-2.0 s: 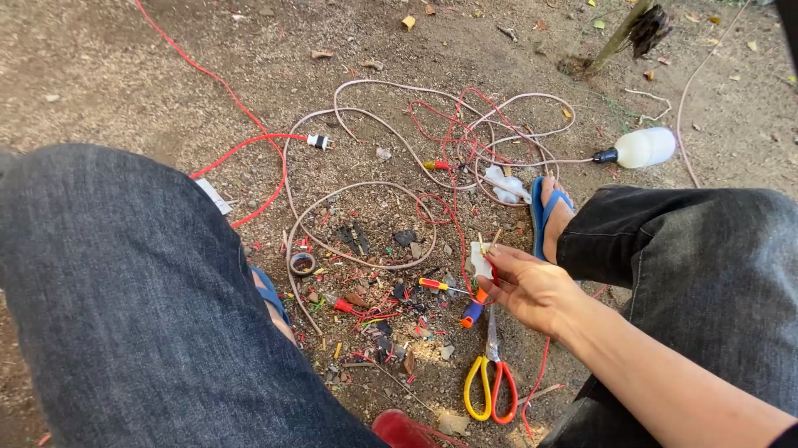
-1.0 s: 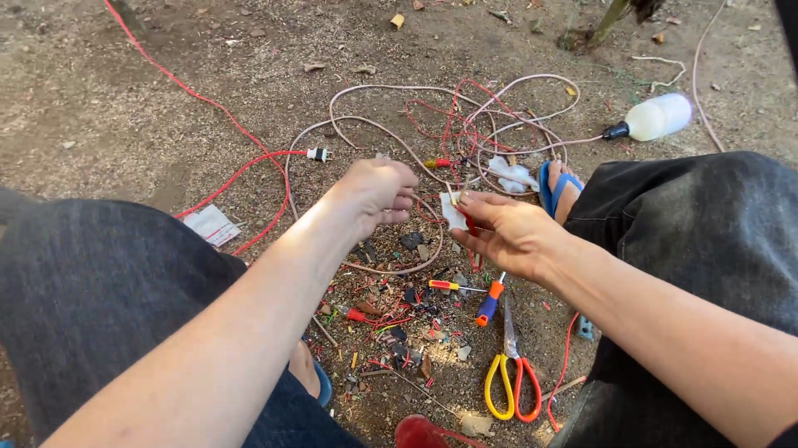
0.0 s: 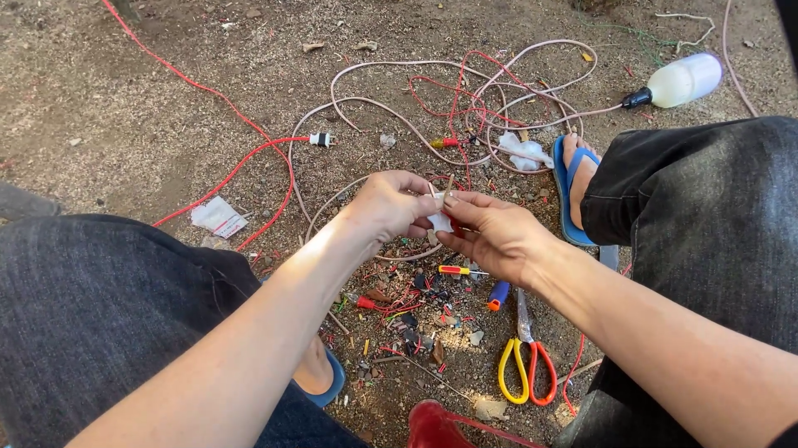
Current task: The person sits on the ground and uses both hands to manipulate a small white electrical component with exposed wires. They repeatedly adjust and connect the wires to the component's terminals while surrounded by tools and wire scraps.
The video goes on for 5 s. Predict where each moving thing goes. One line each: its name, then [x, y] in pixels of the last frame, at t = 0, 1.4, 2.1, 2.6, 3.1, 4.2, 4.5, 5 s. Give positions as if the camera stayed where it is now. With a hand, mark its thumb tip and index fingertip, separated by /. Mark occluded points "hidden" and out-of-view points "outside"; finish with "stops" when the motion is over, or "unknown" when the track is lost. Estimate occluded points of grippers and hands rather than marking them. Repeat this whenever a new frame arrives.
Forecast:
left hand: [435, 203]/[429, 194] [438, 192]/[434, 174] [440, 173]/[436, 172] [429, 176]/[427, 176] [429, 178]/[428, 177] [425, 194]/[428, 193] [427, 196]/[426, 193] [426, 187]/[424, 186]
right hand: [447, 196]/[445, 195] [447, 189]/[446, 183] [439, 198]/[437, 189] [440, 191]/[446, 191] [440, 201]/[447, 201] [436, 216]/[441, 213] [439, 218]/[444, 222] [440, 207]/[443, 214]

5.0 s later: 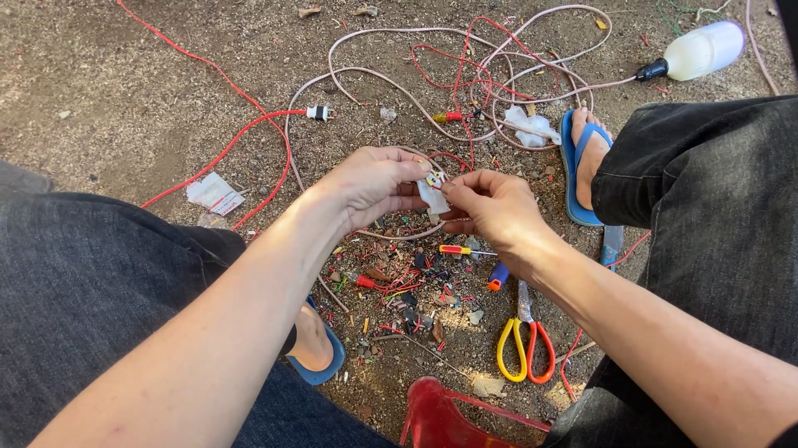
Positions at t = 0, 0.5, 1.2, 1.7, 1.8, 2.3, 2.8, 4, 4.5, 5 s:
white two-pin plug with attached red wire: [434, 190] [435, 191] [430, 196] [431, 195] [431, 195] [430, 194] [430, 194] [443, 192] [444, 192] [447, 176]
left hand: [429, 167]/[427, 165] [431, 173]/[427, 170] [426, 180]/[424, 178] [430, 176]/[425, 176] [431, 175]/[426, 175] [425, 165]/[425, 168] [431, 172]/[427, 173] [438, 175]/[438, 170] [441, 173]/[441, 168] [439, 181]/[440, 158]
right hand: [444, 187]/[447, 195] [441, 189]/[445, 195] [447, 191]/[441, 190] [447, 187]/[442, 186] [447, 186]/[443, 186] [444, 187]/[441, 189] [445, 188]/[442, 188] [450, 178]/[452, 183] [453, 177]/[453, 181] [460, 169]/[460, 172]

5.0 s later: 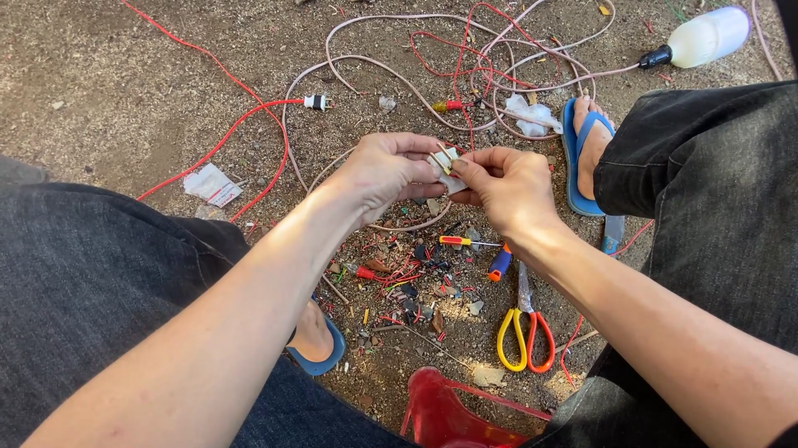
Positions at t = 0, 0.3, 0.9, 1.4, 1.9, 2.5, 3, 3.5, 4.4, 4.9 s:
left hand: [440, 173]/[441, 149] [444, 172]/[442, 146] [460, 166]/[454, 150] [450, 161]/[448, 150] [449, 159]/[453, 153] [445, 162]/[448, 154] [432, 162]/[439, 161] [453, 166]/[445, 152] [454, 161]/[451, 150] [448, 158]/[446, 141]

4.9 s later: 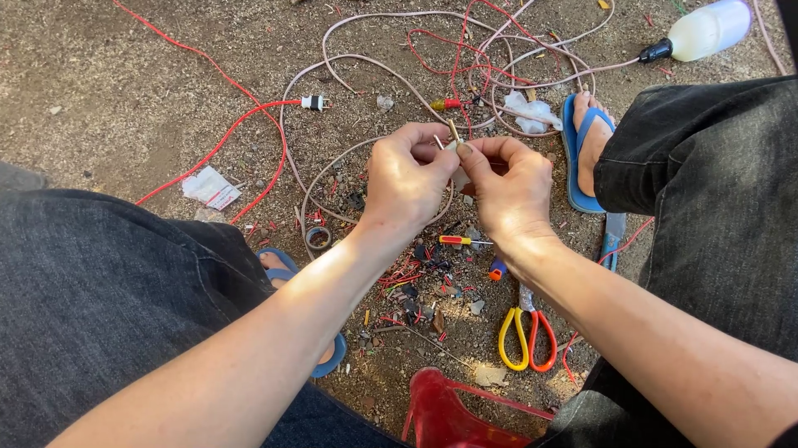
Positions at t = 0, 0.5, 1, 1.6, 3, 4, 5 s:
white two-pin plug with attached red wire: [458, 159] [454, 161] [447, 164] [447, 166] [439, 171] [442, 166] [450, 167]
left hand: [449, 155]/[447, 138] [444, 156]/[451, 117] [434, 152]/[433, 120] [434, 157]/[435, 124] [424, 159]/[423, 129] [432, 155]/[442, 124] [438, 167]/[451, 132]
right hand: [462, 147]/[462, 153] [460, 144]/[463, 151] [453, 155]/[456, 152] [449, 153]/[454, 156] [442, 171]/[447, 173] [450, 159]/[454, 163] [462, 166]/[463, 168]

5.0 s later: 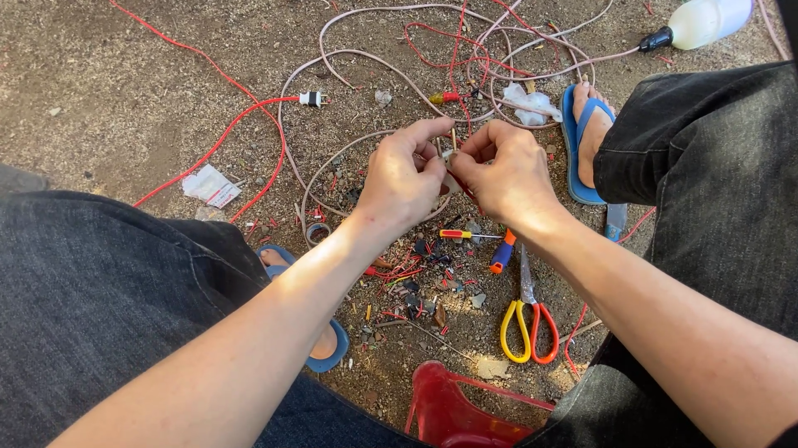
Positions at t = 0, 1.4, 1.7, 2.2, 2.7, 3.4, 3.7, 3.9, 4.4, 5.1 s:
left hand: [436, 163]/[449, 127] [434, 157]/[450, 127] [435, 157]/[456, 126] [427, 155]/[454, 121] [423, 153]/[461, 116] [421, 152]/[451, 107] [423, 156]/[453, 141] [423, 159]/[455, 144] [418, 154]/[451, 140] [429, 143]/[436, 122]
right hand: [460, 161]/[461, 163] [456, 160]/[460, 155] [452, 160]/[451, 151] [456, 158]/[447, 156] [456, 151]/[450, 143] [451, 153]/[446, 143] [449, 155]/[446, 147] [449, 155]/[445, 149] [454, 144]/[445, 144] [453, 139]/[445, 138]

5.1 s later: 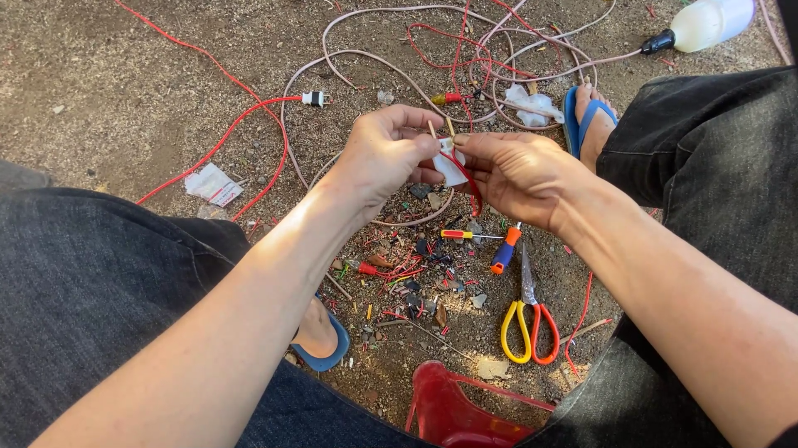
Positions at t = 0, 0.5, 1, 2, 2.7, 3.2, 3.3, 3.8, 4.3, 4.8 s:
white two-pin plug with attached red wire: [449, 159] [449, 159] [445, 164] [440, 173] [438, 165] [438, 160] [439, 159] [438, 152] stops
left hand: [432, 143]/[438, 122] [432, 147]/[440, 124] [447, 151]/[440, 134] [440, 136]/[438, 141] [432, 128]/[432, 133] [433, 118]/[433, 123] [434, 116]/[434, 121] [432, 111]/[432, 116] [427, 118]/[424, 126] [433, 116]/[431, 121]
right hand: [456, 139]/[447, 138] [455, 137]/[451, 128] [453, 146]/[448, 134] [445, 157]/[441, 145] [447, 155]/[441, 138] [447, 155]/[454, 155] [446, 156]/[455, 159] [446, 155]/[461, 146] [440, 165]/[450, 158] [443, 155]/[448, 156]

